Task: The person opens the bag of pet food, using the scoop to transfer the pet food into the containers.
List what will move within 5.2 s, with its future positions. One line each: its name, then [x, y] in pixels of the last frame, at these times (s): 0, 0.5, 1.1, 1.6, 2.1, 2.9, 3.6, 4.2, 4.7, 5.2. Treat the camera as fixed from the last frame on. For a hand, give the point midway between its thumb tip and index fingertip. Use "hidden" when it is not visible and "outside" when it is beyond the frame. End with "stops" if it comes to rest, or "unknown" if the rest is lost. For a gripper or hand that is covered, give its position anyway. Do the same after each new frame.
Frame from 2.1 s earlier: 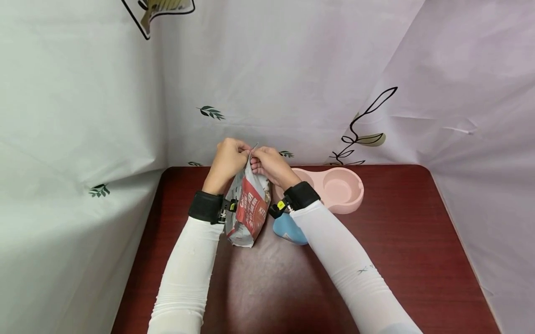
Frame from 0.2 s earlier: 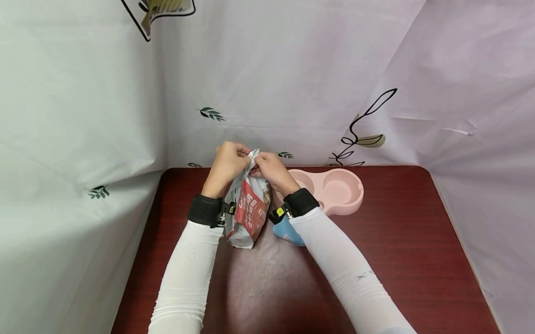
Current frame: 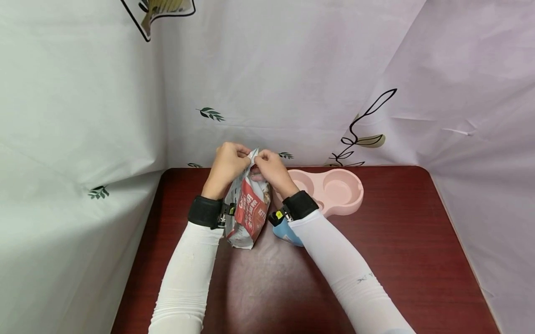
left hand: [251, 156] [254, 161] [254, 162] [250, 161] [252, 162] [250, 166] [244, 170] [234, 170] [225, 173] [236, 172]
right hand: [254, 159] [255, 165] [254, 167] [256, 170] [255, 170] [251, 168] [262, 172] [271, 170] [278, 174] [275, 182]

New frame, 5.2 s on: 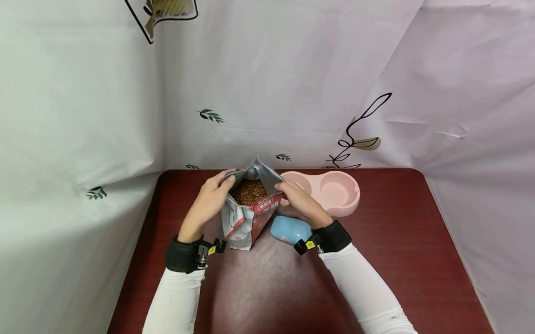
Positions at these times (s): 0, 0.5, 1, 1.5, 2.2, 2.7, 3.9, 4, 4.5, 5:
silver and red pet food bag: [249, 204] [249, 204] [243, 205] [234, 198] [239, 205] [240, 204] [240, 213] stops
blue plastic scoop: [296, 232] [296, 232] [296, 232] [296, 232] [296, 232] [296, 232] [304, 235] [304, 236] [304, 240] [313, 233]
left hand: [235, 173] [231, 178] [233, 174] [235, 173] [247, 186] [248, 188] [249, 206] stops
right hand: [274, 183] [274, 186] [268, 201] [256, 206] [268, 223] [285, 216] [319, 240] [319, 241] [318, 246] [326, 249]

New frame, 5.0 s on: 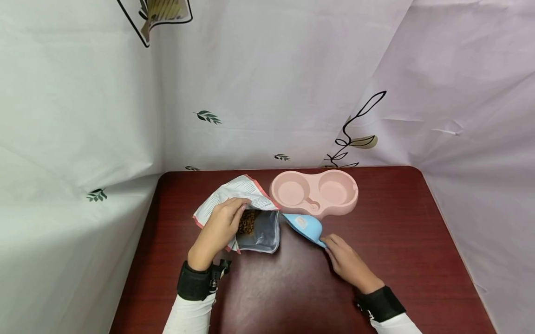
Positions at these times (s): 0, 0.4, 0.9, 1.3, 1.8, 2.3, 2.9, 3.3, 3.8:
blue plastic scoop: [308, 230] [310, 230] [309, 233] [292, 239] [301, 238] [282, 230] [273, 223] [271, 224] [266, 225]
right hand: [324, 247] [329, 248] [335, 253] [318, 258] [322, 255] [305, 241] [285, 231] [281, 233] [274, 234]

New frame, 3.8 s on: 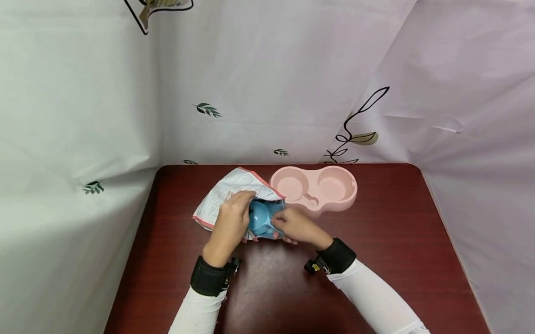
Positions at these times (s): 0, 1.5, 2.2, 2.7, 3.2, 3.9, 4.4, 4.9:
blue plastic scoop: [265, 221] [269, 218] [288, 215] [321, 195] [315, 190] [308, 187] [313, 180] [311, 187]
left hand: [254, 197] [249, 191] [241, 185] stops
right hand: [273, 230] [283, 232] [316, 229] [348, 210] [337, 198] [328, 191] [329, 187] [332, 197]

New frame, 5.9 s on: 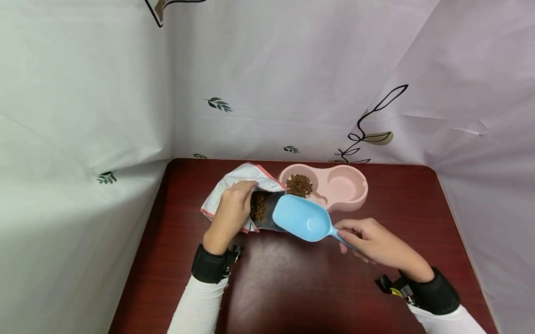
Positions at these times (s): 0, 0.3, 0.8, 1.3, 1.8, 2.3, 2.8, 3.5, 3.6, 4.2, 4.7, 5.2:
blue plastic scoop: [310, 223] [299, 223] [287, 215] [275, 213] [273, 214] [269, 217] [268, 217] [273, 215] [277, 217] [279, 218] [317, 218] [353, 197]
right hand: [338, 238] [325, 237] [309, 228] [289, 224] [283, 224] [277, 227] [273, 225] [288, 231] [292, 233] [298, 234] [345, 235] [378, 213]

